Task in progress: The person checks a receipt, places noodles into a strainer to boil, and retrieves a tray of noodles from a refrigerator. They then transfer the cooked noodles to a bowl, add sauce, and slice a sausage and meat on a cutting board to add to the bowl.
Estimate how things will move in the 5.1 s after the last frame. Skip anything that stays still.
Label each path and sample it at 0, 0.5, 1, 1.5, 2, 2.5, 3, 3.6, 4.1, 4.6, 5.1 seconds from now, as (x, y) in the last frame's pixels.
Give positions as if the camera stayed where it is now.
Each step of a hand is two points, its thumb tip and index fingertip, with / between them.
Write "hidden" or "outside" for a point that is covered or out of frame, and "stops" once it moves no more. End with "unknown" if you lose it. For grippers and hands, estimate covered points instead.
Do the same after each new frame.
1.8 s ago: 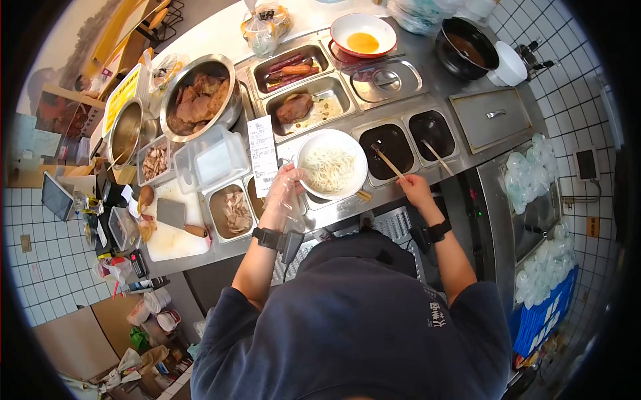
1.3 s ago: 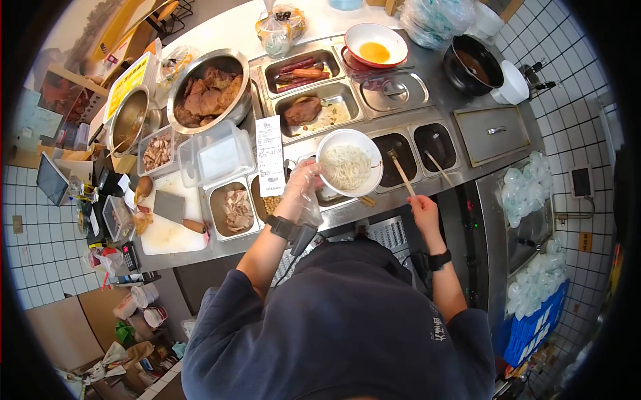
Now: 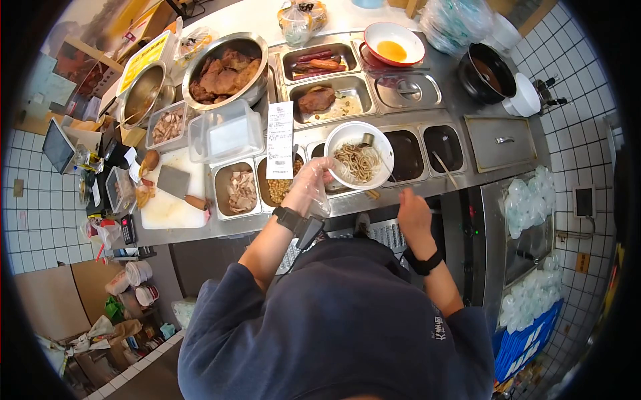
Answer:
white bowl of noodles: (359, 156) (351, 158) (352, 162) (357, 161) (344, 166) (282, 186) (291, 183) (302, 184) (281, 181) (258, 145) (291, 127)
small long-handled sauce ladle: (385, 167) (411, 171) (409, 177) (389, 184) (405, 168) (404, 174) stops
pair of wooden chopsticks: (373, 193) (373, 193) (373, 193) (373, 193) (373, 193) (338, 171) (316, 185) (343, 164) (345, 172) (340, 182) (340, 182)
long white order receipt: (279, 140) (279, 140) (279, 140) (279, 140) (279, 140) (279, 140) (279, 140) (279, 140) (279, 140) (278, 105) (304, 175)
left hand: (329, 158)/(333, 162) (327, 163)/(330, 166) (327, 167)/(329, 169) (332, 172)/(332, 167) (313, 179)/(316, 176) (257, 204)/(261, 197) (259, 194)/(262, 190) (266, 189)/(275, 180) (249, 195)/(257, 189) (231, 169)/(239, 155) (275, 143)/(276, 139)
right hand: (401, 198)/(405, 200) (419, 197)/(419, 203) (420, 207)/(418, 214) (406, 214)/(407, 215) (413, 188)/(416, 194) (346, 173)/(347, 173) (320, 193)/(318, 188) (342, 158)/(340, 164) (358, 185)/(355, 180) (296, 166)/(290, 163) (318, 192)/(314, 191)

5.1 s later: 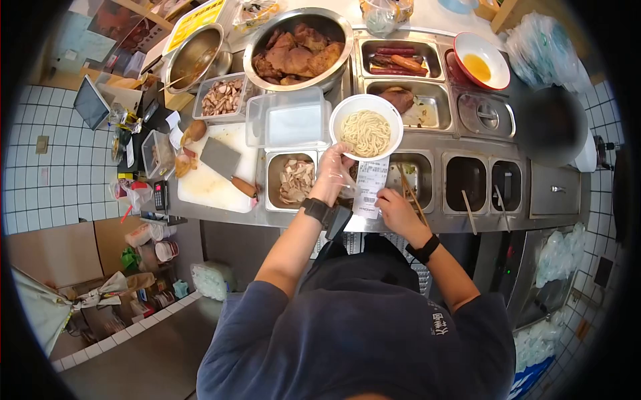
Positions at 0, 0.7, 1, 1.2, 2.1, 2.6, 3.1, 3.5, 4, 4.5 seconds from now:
cleaver with wooden handle: (225, 162) (225, 162) (225, 162) (225, 162) (223, 162) (214, 166) (200, 174) (210, 159) (209, 158) (205, 174)
golden-skinned chunk of meat: (185, 165) (185, 165) (185, 165) (185, 165) (185, 165) (186, 167) (209, 177) stops
left hand: (348, 146)/(349, 140) (328, 187)/(335, 171) (356, 173)/(357, 166) (341, 171)/(342, 171) (184, 167)/(180, 155) (182, 173)/(175, 161) (204, 180)/(199, 175) (206, 181)/(200, 180) stops
right hand: (383, 208)/(379, 205) (390, 149)/(384, 154) (396, 150)/(391, 154) (401, 152)/(396, 158) (237, 187)/(243, 177) (213, 195)/(222, 192) (195, 201)/(204, 203) (204, 186)/(214, 188) (203, 184)/(213, 190) (201, 191)/(212, 196)

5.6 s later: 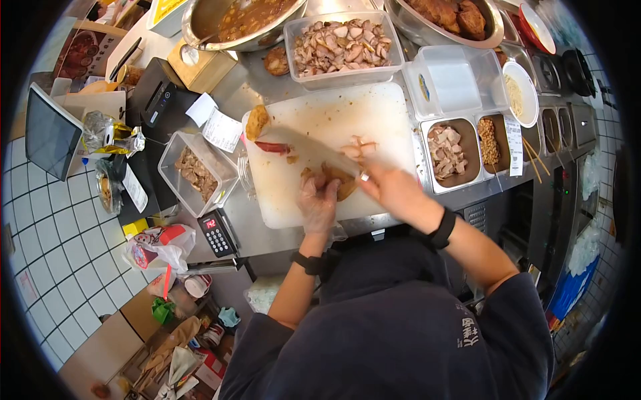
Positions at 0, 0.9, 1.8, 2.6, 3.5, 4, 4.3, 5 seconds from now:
cleaver with wooden handle: (319, 151) (324, 131) (375, 168) (355, 166) (331, 137) (345, 161) (345, 126) (338, 139)
golden-skinned chunk of meat: (337, 181) (343, 178) (345, 183) (349, 173) (347, 171) (351, 175) (352, 167) (351, 174)
round dark brown piece of meat: (276, 62) (276, 62) (266, 82) (291, 131) stops
left hand: (334, 183)/(326, 182) (331, 183)/(323, 183) (272, 73)/(264, 70) (348, 184)/(343, 177) (344, 181)/(344, 173) (338, 182)/(342, 178) (343, 181)/(343, 177) (326, 192)/(316, 188)
right hand: (363, 181)/(378, 181) (366, 168)/(375, 172) (408, 216)/(413, 224) (389, 213)/(401, 216) (361, 184)/(378, 188) (380, 205)/(398, 209) (377, 170)/(388, 176) (373, 181)/(386, 185)

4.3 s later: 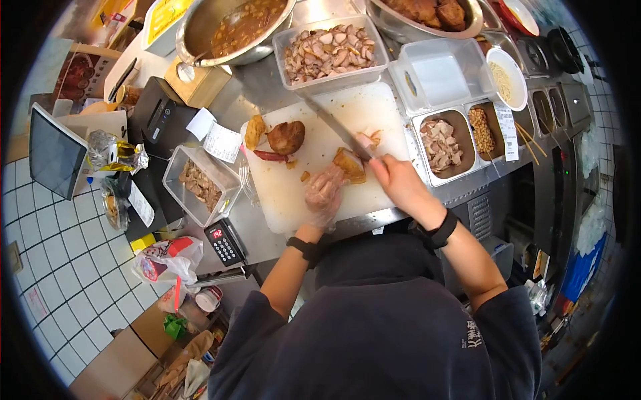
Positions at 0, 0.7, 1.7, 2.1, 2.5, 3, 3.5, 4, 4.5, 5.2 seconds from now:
cleaver with wooden handle: (338, 127) (329, 138) (344, 128) (379, 146) (408, 150) (398, 154) (533, 95) (494, 80) (359, 143) (363, 140)
golden-skinned chunk of meat: (349, 166) (347, 173) (311, 171) (304, 170) stops
thin pink meat slices: (368, 141) (368, 141) (368, 141) (368, 141) (368, 141) (386, 137) (504, 75) (498, 75) stops
left hand: (341, 181)/(340, 176) (325, 192)/(316, 189) (318, 171)/(313, 177) (346, 167)/(345, 154) (358, 157)/(349, 139) (418, 139)/(418, 117) (521, 76)/(515, 65) (436, 155)/(436, 152) (372, 172)/(374, 171) (441, 144)/(440, 139)
right hand: (371, 166)/(383, 171) (369, 177)/(383, 180) (376, 174)/(384, 180) (410, 195)/(413, 200) (433, 186)/(421, 206) (437, 190)/(429, 209) (551, 122)/(542, 136) (543, 144)/(536, 154) (417, 162)/(420, 138) (520, 186)/(525, 175)

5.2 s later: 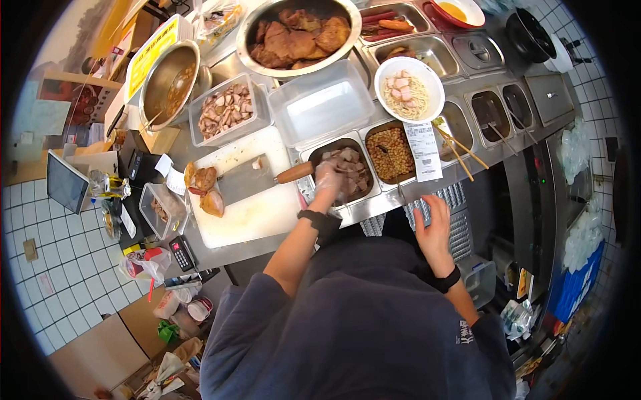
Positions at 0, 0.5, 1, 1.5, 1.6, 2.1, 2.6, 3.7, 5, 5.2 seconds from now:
handful of pale meat pieces: (330, 172) (393, 99) (418, 106) (418, 106) (418, 106) (418, 106) (418, 106) (418, 106) hidden hidden
handful of pale meat pieces: hidden hidden (339, 166) (345, 161) (373, 146) (410, 90) (410, 90) (410, 90) hidden hidden
small metal serving spoon: (398, 184) (398, 184) (398, 184) (398, 184) (398, 184) (398, 184) (391, 169) (393, 179) stops
left hand: (344, 172)/(344, 167) (413, 108)/(406, 99) (351, 169)/(342, 161) (352, 160)/(346, 158) (374, 143)/(369, 138) (389, 135)/(385, 129) (396, 159)/(397, 154) (394, 93)/(394, 90) (399, 23)/(398, 20) (401, 23)/(399, 21)
right hand: (419, 210)/(426, 198) (480, 176)/(484, 163) (485, 167)/(488, 155) (481, 166)/(481, 155) (481, 166)/(482, 156) (489, 162)/(490, 152) (494, 158)/(495, 149) (486, 162)/(487, 155) (522, 159)/(521, 159) (525, 166)/(523, 166)

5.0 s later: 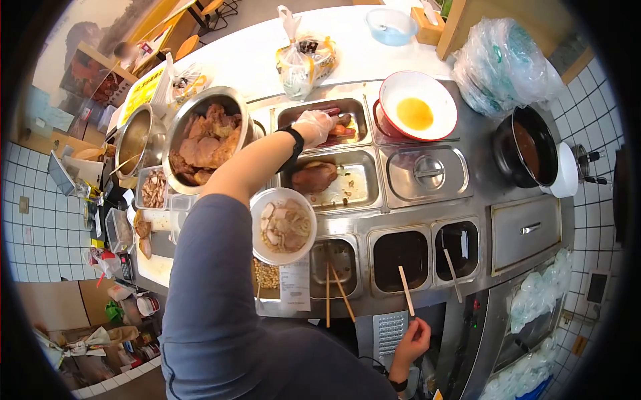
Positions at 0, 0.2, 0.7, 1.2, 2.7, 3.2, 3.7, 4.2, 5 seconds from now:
cleaver with wooden handle: (168, 244) (168, 244) (168, 244) (160, 249) (218, 271) (147, 251) (110, 276) stops
orange sausage: (337, 129) (337, 127) (148, 239) (155, 282) hidden (162, 265) stops
left hand: (323, 131)/(328, 125) (327, 131)/(331, 125) (154, 251)/(153, 236) (153, 286)/(154, 279) (205, 232)/(180, 199) (105, 263)/(99, 254) (110, 258)/(103, 250) (150, 268)/(144, 256) (142, 268)/(142, 264)
right hand: (414, 322)/(415, 321) (421, 327)/(421, 325) (243, 310)/(245, 305) (175, 270)/(176, 263) (244, 302)/(246, 303) (164, 265)/(164, 259) (91, 277)/(89, 271) (97, 276)/(95, 271) (157, 253)/(160, 251)

